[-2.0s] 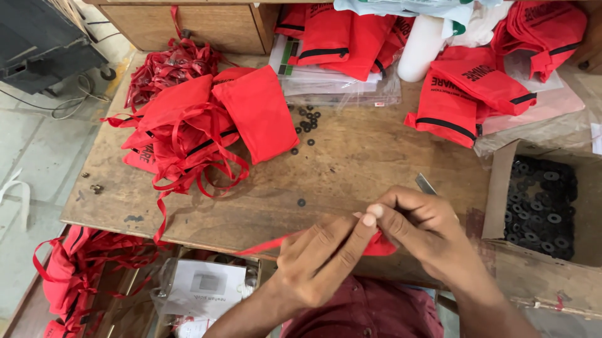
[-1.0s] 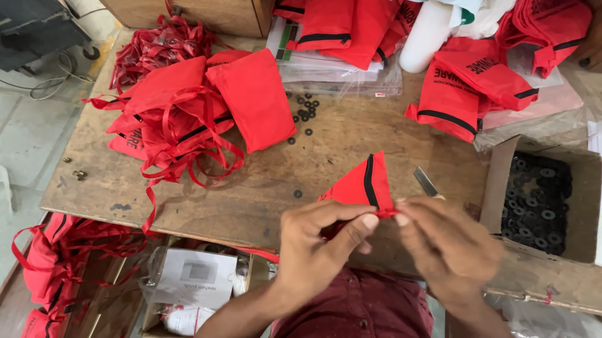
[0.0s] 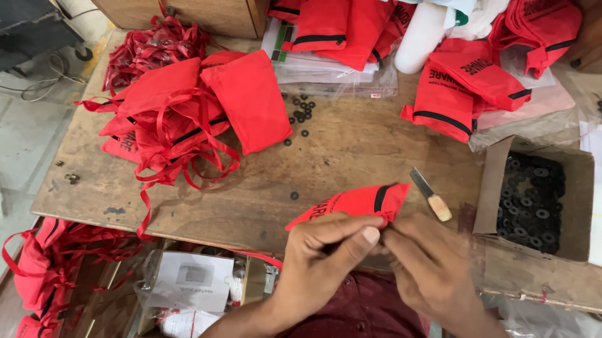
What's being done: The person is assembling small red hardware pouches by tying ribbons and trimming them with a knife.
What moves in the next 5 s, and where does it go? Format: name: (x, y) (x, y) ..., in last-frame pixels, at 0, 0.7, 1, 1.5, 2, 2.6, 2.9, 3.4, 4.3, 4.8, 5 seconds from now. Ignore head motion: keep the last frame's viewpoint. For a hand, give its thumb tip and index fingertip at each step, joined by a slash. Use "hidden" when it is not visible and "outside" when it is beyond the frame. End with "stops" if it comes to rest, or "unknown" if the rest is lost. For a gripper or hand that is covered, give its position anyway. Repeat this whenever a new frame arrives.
red zippered hardware pouch: (356, 206) (361, 191) (368, 195) (366, 202) (377, 204) (379, 190) (379, 199) (380, 214) (341, 116) stops
long red ribbon: (265, 259) (266, 257) (268, 259) (272, 256) (273, 259) (271, 255) (275, 257) (264, 257) (326, 229) (342, 235) (349, 238)
small knife with wooden handle: (430, 194) (430, 194) (430, 194) (430, 194) (430, 194) (430, 194) (430, 194) (430, 194) (430, 194) (395, 186) (360, 205)
left hand: (367, 233)/(380, 222) (374, 235)/(377, 225) (375, 231)/(376, 222) (382, 236)/(375, 222) (373, 225)/(374, 222) (380, 228)/(387, 220) (368, 228)/(369, 222) (351, 234)/(364, 231) (318, 247)/(317, 234) (336, 258)/(344, 248) (342, 260)/(350, 249)
right hand: (378, 242)/(386, 232) (387, 234)/(392, 208) (385, 230)/(391, 212) (391, 227)/(395, 214) (385, 229)/(392, 217) (394, 225)/(400, 211) (410, 230)/(416, 222) (379, 268)/(390, 240) (401, 185)/(406, 168) (420, 220)/(425, 212) (386, 242)/(381, 214)

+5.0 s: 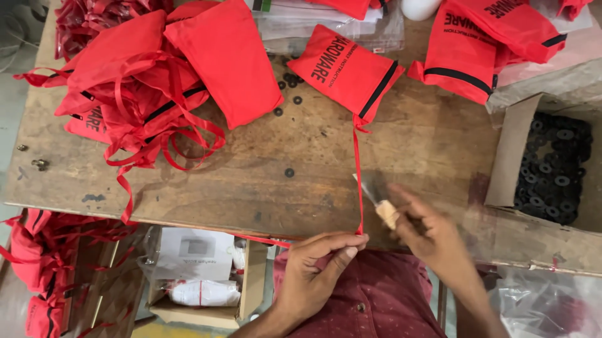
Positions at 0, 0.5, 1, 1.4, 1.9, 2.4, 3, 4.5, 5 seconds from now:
red zippered hardware pouch: (345, 72) (345, 72) (345, 72) (345, 72) (345, 72) (345, 72) (345, 72) (338, 70) (122, 1)
long red ribbon: (360, 225) (359, 231) (359, 234) (362, 242) (362, 230) (371, 227) (371, 225) (355, 236) (355, 246)
small knife with wooden handle: (378, 203) (365, 241) (377, 243) (373, 254) (392, 227) (383, 226) (389, 219) hidden hidden
left hand: (353, 251)/(362, 239) (353, 246)/(328, 205) (368, 270)/(364, 224) (316, 244)/(362, 205) (364, 248)/(357, 229) (366, 236)/(360, 227) (365, 234)/(358, 226) (355, 269)/(360, 219) (352, 269)/(357, 231)
right hand: (399, 222)/(394, 191) (392, 243)/(374, 231) (386, 251)/(373, 233) (379, 256)/(365, 247) (399, 231)/(388, 221) (396, 231)/(386, 229) (405, 223)/(394, 221) (381, 118)/(370, 90) (198, 39)/(171, 14)

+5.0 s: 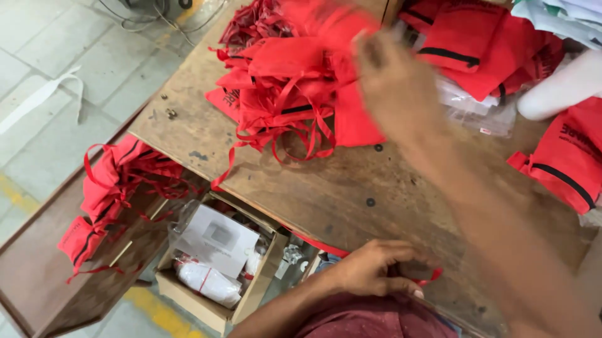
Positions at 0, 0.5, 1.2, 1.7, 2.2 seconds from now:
red zippered hardware pouch: (329, 23) (318, 63) stops
long red ribbon: (428, 277) (430, 270) (443, 271) (440, 267) (457, 255)
red zippered hardware pouch: (459, 38) (459, 38) (475, 30) (452, 185) (442, 189)
left hand: (419, 296)/(433, 264) (422, 297)/(438, 267) (431, 290)/(441, 270) (433, 272)/(442, 259) (441, 263)/(443, 256)
right hand: (375, 67)/(368, 44) (399, 84)/(391, 45) (521, 33)/(534, 18) (503, 208)/(508, 193) (473, 267)/(470, 248)

